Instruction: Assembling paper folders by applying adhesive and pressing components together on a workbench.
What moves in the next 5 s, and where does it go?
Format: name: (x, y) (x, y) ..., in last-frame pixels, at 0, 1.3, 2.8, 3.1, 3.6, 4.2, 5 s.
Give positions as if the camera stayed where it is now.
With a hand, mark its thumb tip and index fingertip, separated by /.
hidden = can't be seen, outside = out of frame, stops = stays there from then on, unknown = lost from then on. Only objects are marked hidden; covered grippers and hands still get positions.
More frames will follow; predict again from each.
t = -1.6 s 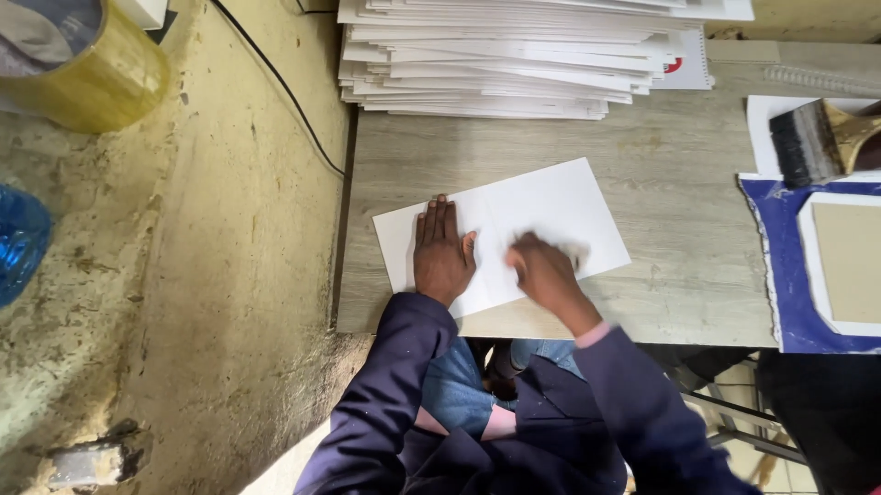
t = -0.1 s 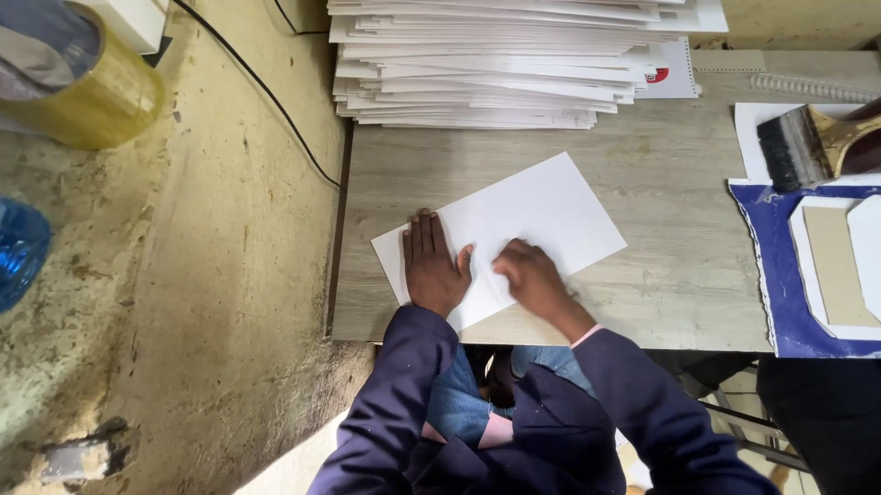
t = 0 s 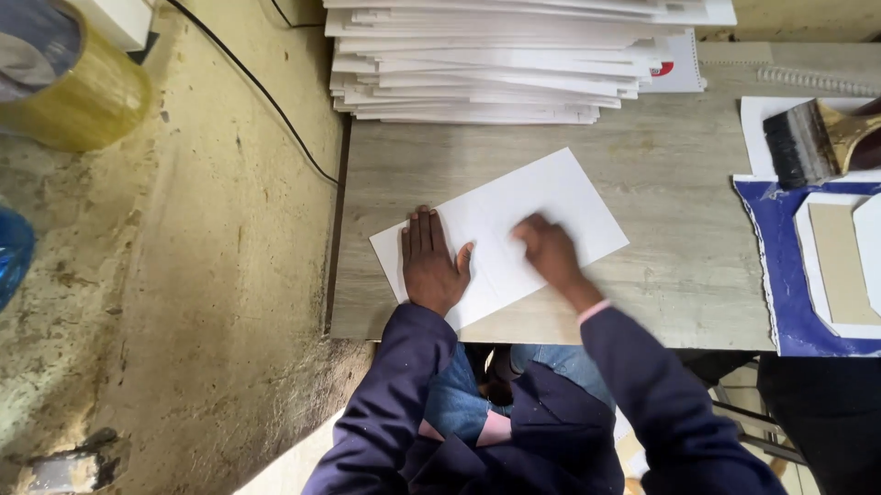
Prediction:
white paper-covered cardboard folder cover: (498, 242) (501, 238) (499, 265) (505, 286) (626, 190) outside outside
crumpled white cloth: (531, 237) (576, 145) (441, 358) (396, 274) (423, 275) (432, 277) (421, 273)
white paper-covered cardboard folder cover: (843, 264) (843, 264) (843, 264) (843, 264) (843, 264) (843, 264) (660, 188)
left hand: (472, 243)/(433, 213) (458, 235)/(433, 210) (448, 362)/(435, 345) (383, 289)/(387, 273) (406, 287)/(407, 274) (417, 295)/(415, 275) (412, 281)/(411, 269)
right hand: (527, 231)/(524, 231) (552, 157)/(550, 159) (461, 332)/(444, 328) (480, 361)/(468, 319) (669, 230)/(668, 240) (640, 83)/(652, 79) (705, 208)/(708, 216)

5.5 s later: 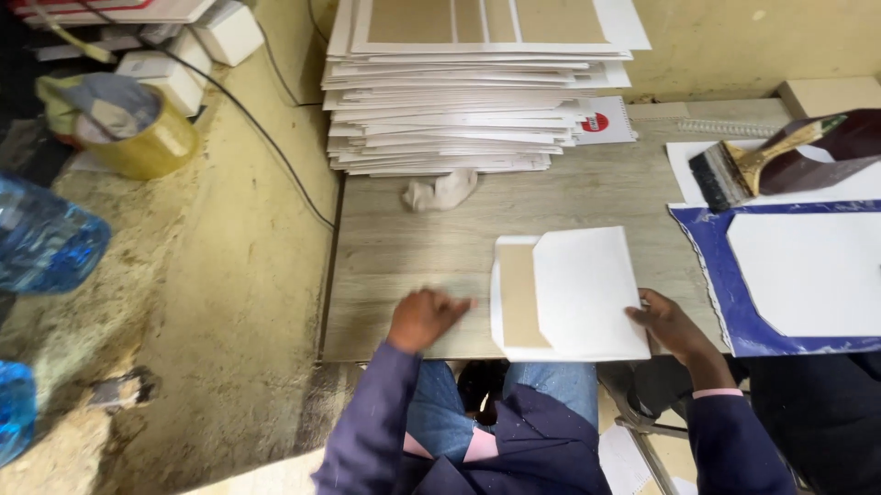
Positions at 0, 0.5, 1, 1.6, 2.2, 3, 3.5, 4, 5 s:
white paper-covered cardboard folder cover: (569, 294) (494, 349) (487, 332) (472, 319) (471, 302) stops
left hand: (472, 306)/(456, 322) (447, 363)/(435, 334) (424, 322)/(419, 278) (373, 286)/(373, 264) (379, 265)/(379, 259) (457, 270)/(458, 261) (448, 271)/(442, 248) (437, 276)/(440, 261) (407, 278)/(408, 263)
right hand: (630, 309)/(625, 298) (544, 324)/(539, 312) (562, 290)/(529, 287) (598, 233)/(563, 252) (553, 258)/(555, 243) (470, 280)/(474, 252) (467, 277)/(472, 266) (465, 277)/(482, 259) (502, 272)/(532, 243)

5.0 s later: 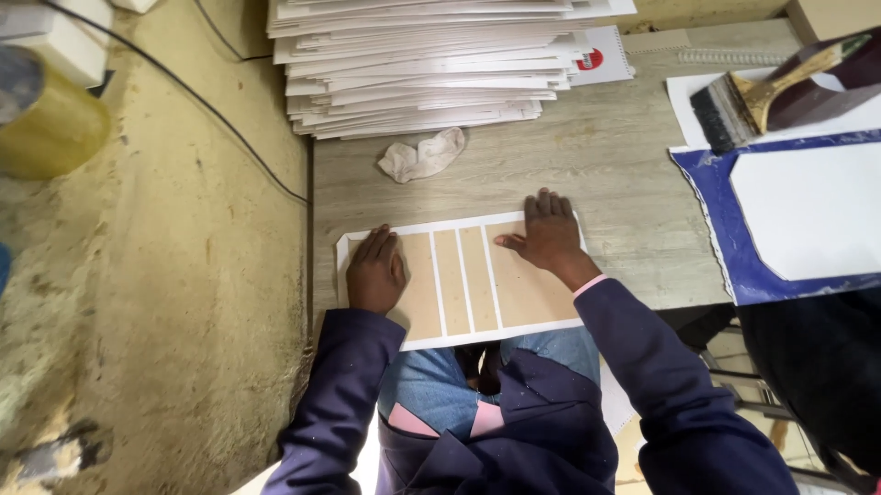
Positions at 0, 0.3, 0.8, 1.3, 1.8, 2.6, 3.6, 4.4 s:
crumpled white cloth: (421, 155) (421, 155) (421, 155) (432, 189) (531, 192) (560, 190) (467, 147) (467, 147)
white paper-covered cardboard folder cover: (463, 279) (464, 280) (463, 281) (464, 278) (461, 281) (462, 282) (455, 334) (519, 294)
left hand: (394, 253)/(394, 237) (393, 251)/(396, 238) (397, 251)/(389, 230) (393, 251)/(389, 234) (392, 252)/(389, 235) (391, 252)/(389, 237) (371, 334)/(354, 335) (468, 324)/(441, 286)
right hand: (496, 238)/(526, 203) (499, 236)/(527, 207) (501, 232)/(513, 214) (416, 227)/(417, 226) (510, 230)/(509, 227) (524, 211)/(522, 210) (485, 258)/(494, 240) (519, 234)/(499, 220)

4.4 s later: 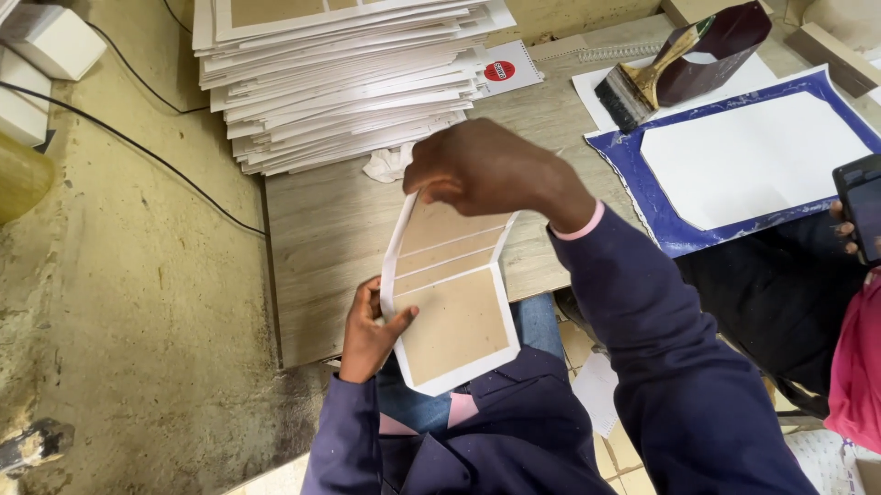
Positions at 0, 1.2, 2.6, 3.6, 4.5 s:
white paper-covered cardboard folder cover: (449, 264) (412, 266) stops
left hand: (417, 307)/(389, 278) (342, 239)/(342, 230) (383, 239)/(379, 219) (347, 240)/(348, 234) (340, 246)/(335, 238)
right hand: (423, 202)/(404, 193) (394, 238)/(407, 207) (404, 238)/(417, 217) (431, 228)/(437, 209) (410, 186)/(404, 167)

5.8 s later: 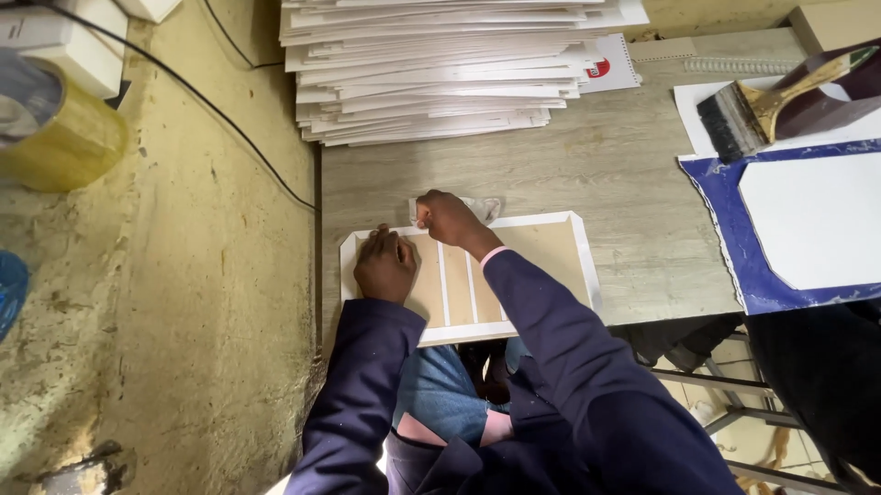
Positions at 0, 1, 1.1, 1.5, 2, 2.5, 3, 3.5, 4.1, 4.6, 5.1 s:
crumpled white cloth: (468, 209) (475, 145) stops
white paper-covered cardboard folder cover: (469, 279) (471, 283) (473, 325) (481, 333) (487, 318) (492, 308) (495, 311) (497, 314) (501, 317) (497, 301) (493, 305)
left hand: (396, 240)/(396, 235) (401, 345)/(405, 338) (392, 344)/(391, 354) (393, 289)/(382, 283) (383, 240)/(391, 236) (408, 205)/(407, 201) (413, 209)/(408, 203) (417, 222)/(421, 211) (424, 226)/(427, 219) (434, 213)/(436, 203) (452, 226)/(446, 198)
right hand: (418, 228)/(420, 226) (492, 228)/(505, 226) (501, 262)/(522, 272) (484, 227)/(479, 223) (502, 193)/(493, 188) (531, 178)/(530, 177) (542, 185)/(536, 195) (545, 188)/(539, 196) (549, 194)/(534, 198) (453, 219)/(461, 191) (455, 226)/(458, 218)

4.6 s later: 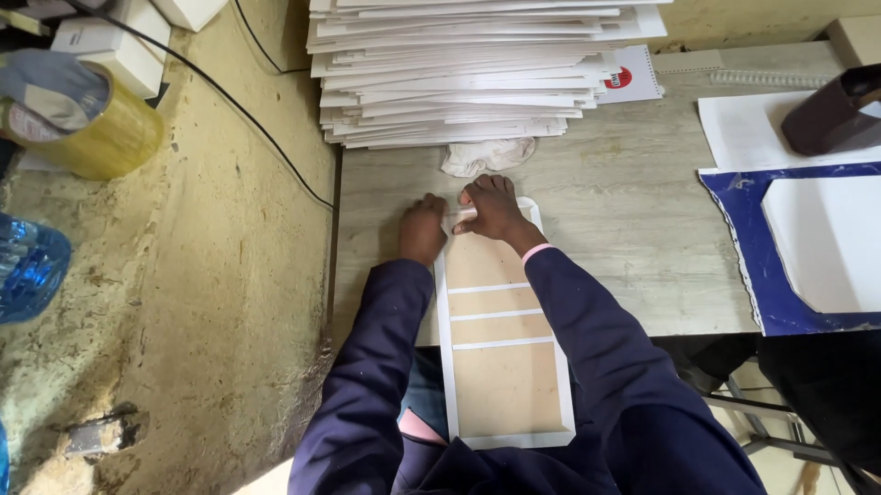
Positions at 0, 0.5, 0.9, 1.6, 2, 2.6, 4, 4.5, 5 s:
crumpled white cloth: (487, 157) (487, 157) (487, 157) (460, 195) (555, 175) (562, 172) stops
white paper-covered cardboard folder cover: (498, 315) (493, 319) (494, 322) (496, 319) (495, 328) (486, 364) (495, 334) (491, 337) (491, 340)
left hand: (441, 225)/(443, 215) (456, 239)/(451, 212) (453, 241)/(454, 223) (455, 241)/(453, 239) (449, 239)/(451, 242) (410, 245)/(420, 237) (426, 246)/(422, 234) (426, 242)/(423, 234) (423, 254)/(424, 241)
right hand: (458, 232)/(468, 205) (461, 238)/(464, 231) (474, 239)/(498, 222) (455, 221)/(454, 219) (541, 220)/(525, 205) (495, 368)/(496, 363) (554, 223)/(558, 215) (554, 226)/(547, 231) (551, 226)/(545, 232)

